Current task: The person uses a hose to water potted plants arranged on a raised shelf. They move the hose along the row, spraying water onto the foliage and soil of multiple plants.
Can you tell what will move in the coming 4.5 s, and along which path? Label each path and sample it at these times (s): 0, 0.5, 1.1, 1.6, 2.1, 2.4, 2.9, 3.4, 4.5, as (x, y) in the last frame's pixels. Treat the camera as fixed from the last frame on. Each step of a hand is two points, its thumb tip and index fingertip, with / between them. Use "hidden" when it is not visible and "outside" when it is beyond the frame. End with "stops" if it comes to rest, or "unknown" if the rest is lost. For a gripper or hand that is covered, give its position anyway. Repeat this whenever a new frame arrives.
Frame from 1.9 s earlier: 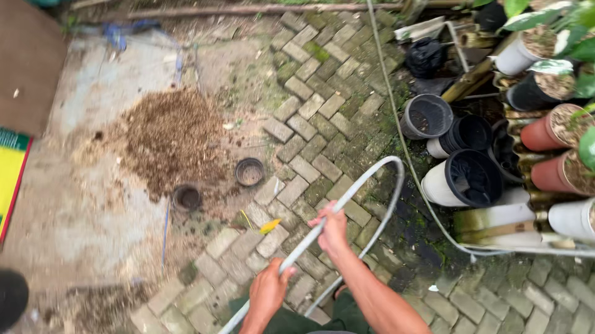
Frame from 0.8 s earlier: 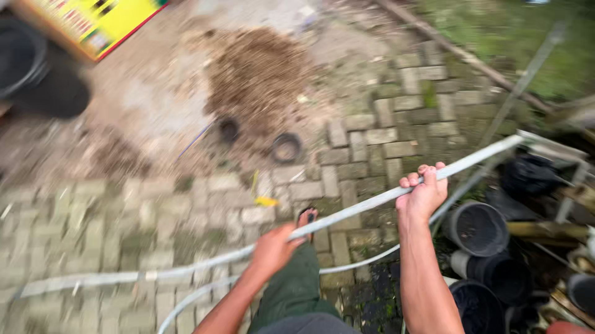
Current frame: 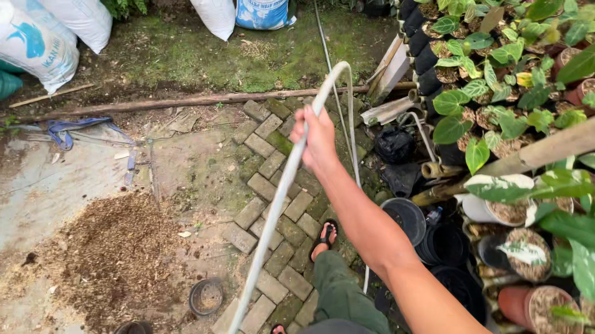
pale grey garden hose: (275, 209) (276, 192) (213, 211) (249, 160) (211, 101) (217, 127) (226, 138) (221, 119) (230, 231)
left hand: (239, 298)/(231, 303) (267, 298)/(262, 305) (302, 299)/(301, 309) (272, 178)/(275, 192) (274, 176)/(277, 190) (243, 131)/(245, 144) (319, 252)/(322, 254) (356, 227)/(367, 225) (262, 326)/(260, 313)
right hand: (313, 105)/(312, 107) (269, 77)/(271, 80) (107, 97)/(118, 108) (205, 126)/(196, 123) (103, 19)/(112, 27) (167, 102)/(156, 98) (21, 32)/(25, 33) outside (202, 177)/(195, 184)

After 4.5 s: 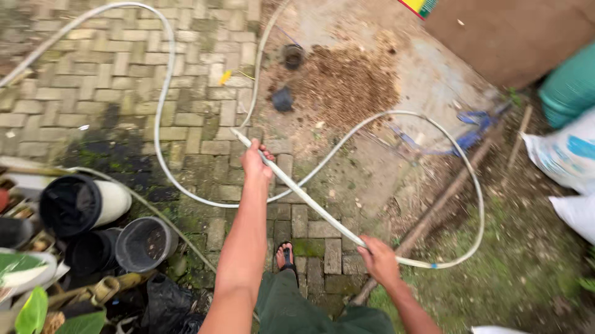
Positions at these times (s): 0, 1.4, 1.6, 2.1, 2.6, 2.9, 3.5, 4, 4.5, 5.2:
pale grey garden hose: (309, 200) (269, 197) (234, 180) (231, 164) (224, 205) (169, 169) outside outside outside outside
left hand: (254, 138)/(259, 146) (256, 267)/(249, 270) (235, 240)/(227, 242) (241, 218)/(232, 225) (217, 288)/(211, 307) (120, 273)/(111, 294) outside outside outside outside
right hand: (361, 247)/(364, 236) (272, 105)/(263, 117) (226, 105)/(228, 107) (228, 79)/(219, 94) (235, 106)/(229, 116) (208, 68)/(205, 67) (24, 121)/(23, 120) outside outside unknown

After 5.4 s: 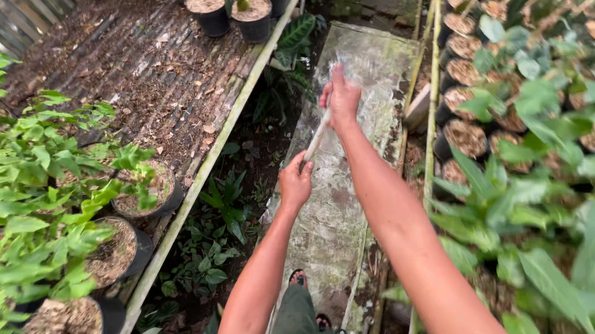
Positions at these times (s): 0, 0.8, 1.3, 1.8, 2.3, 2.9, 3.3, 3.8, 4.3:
pale grey garden hose: (316, 139) (291, 114) (310, 151) (237, 138) (268, 195) (231, 149) (287, 160) (324, 211) (338, 153)
left hand: (311, 162)/(306, 150) (294, 124)/(291, 127) (251, 108)/(253, 105) (238, 139)/(250, 147) (219, 162)/(221, 159) (240, 157)/(239, 165) (263, 254)/(265, 267) (271, 313)/(278, 318) (298, 250)/(304, 255)
right hand: (340, 65)/(330, 88) (290, 90)/(297, 84) (294, 101)/(290, 96) (224, 109)/(213, 101) (182, 117)/(196, 134) (211, 101)/(203, 101) (242, 55)/(229, 58) (219, 153)/(205, 156) (216, 132)/(207, 141)

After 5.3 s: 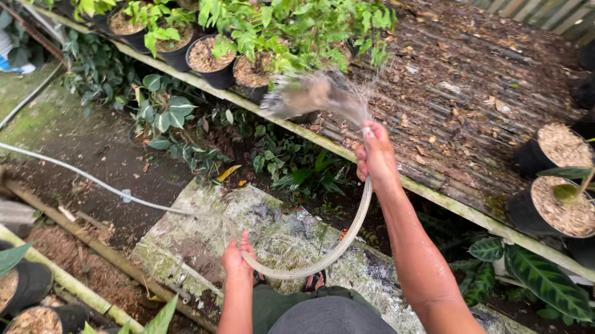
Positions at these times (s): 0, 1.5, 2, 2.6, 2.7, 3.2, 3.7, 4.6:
pale grey garden hose: (335, 254) (369, 290) (382, 309) (390, 312) (391, 313) (392, 313) (389, 309) (386, 308)
left hand: (235, 238)/(242, 234) (265, 222)/(266, 221) (263, 217)/(260, 209) (266, 218)/(264, 213) (267, 218)/(265, 214) (269, 220)/(270, 218) (268, 224)/(269, 223) (269, 224)/(269, 223)
right hand: (369, 134)/(361, 126) (440, 157)/(431, 152) (478, 165)/(471, 166) (500, 174)/(496, 176) (504, 177)/(500, 177) (503, 182)/(499, 183) (504, 188)/(500, 190) (498, 182)/(494, 184)

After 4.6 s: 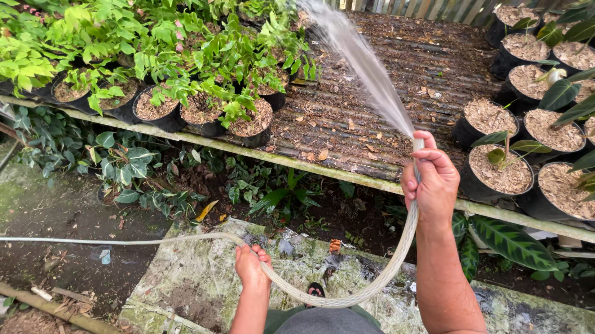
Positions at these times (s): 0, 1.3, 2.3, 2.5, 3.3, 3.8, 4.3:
pale grey garden hose: (363, 295) (294, 242) (323, 215) (325, 212) (334, 192) (337, 190) (345, 178)
left hand: (245, 245)/(245, 244) (218, 273)/(222, 272) (235, 246)/(242, 244) (239, 245)/(245, 243) (242, 228)/(246, 227) (245, 226)/(249, 224) (247, 209)/(248, 209)
right hand: (421, 155)/(417, 157) (275, 140)/(271, 136) (299, 102)/(294, 101) (295, 99)/(291, 98) (323, 77)/(319, 76) (328, 73)/(322, 71) (351, 57)/(348, 52)

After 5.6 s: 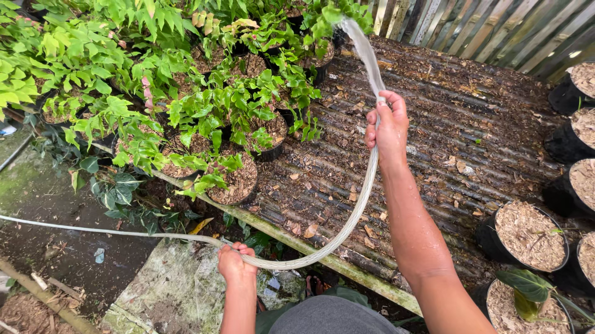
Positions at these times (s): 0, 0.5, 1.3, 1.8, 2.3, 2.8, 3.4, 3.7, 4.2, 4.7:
pale grey garden hose: (337, 242) (340, 240) (339, 237) (340, 236) (339, 245) (337, 246) (337, 245) (338, 249) (338, 256) (338, 257)
left hand: (225, 246)/(226, 245) (227, 245)/(228, 245) (230, 249)/(230, 246) (230, 248)/(228, 246) (231, 252)/(232, 250) (230, 255)/(231, 251) (230, 256)/(232, 253) (232, 257)/(231, 253) (235, 262)/(235, 260) (235, 262)/(235, 259)
right hand: (381, 102)/(379, 94) (383, 101)/(383, 93) (367, 87)/(365, 78) (368, 88)/(366, 79) (347, 97)/(344, 89) (345, 101)/(342, 91) (344, 99)/(341, 88) (337, 101)/(333, 93) (319, 109)/(317, 101) (315, 110)/(311, 104)

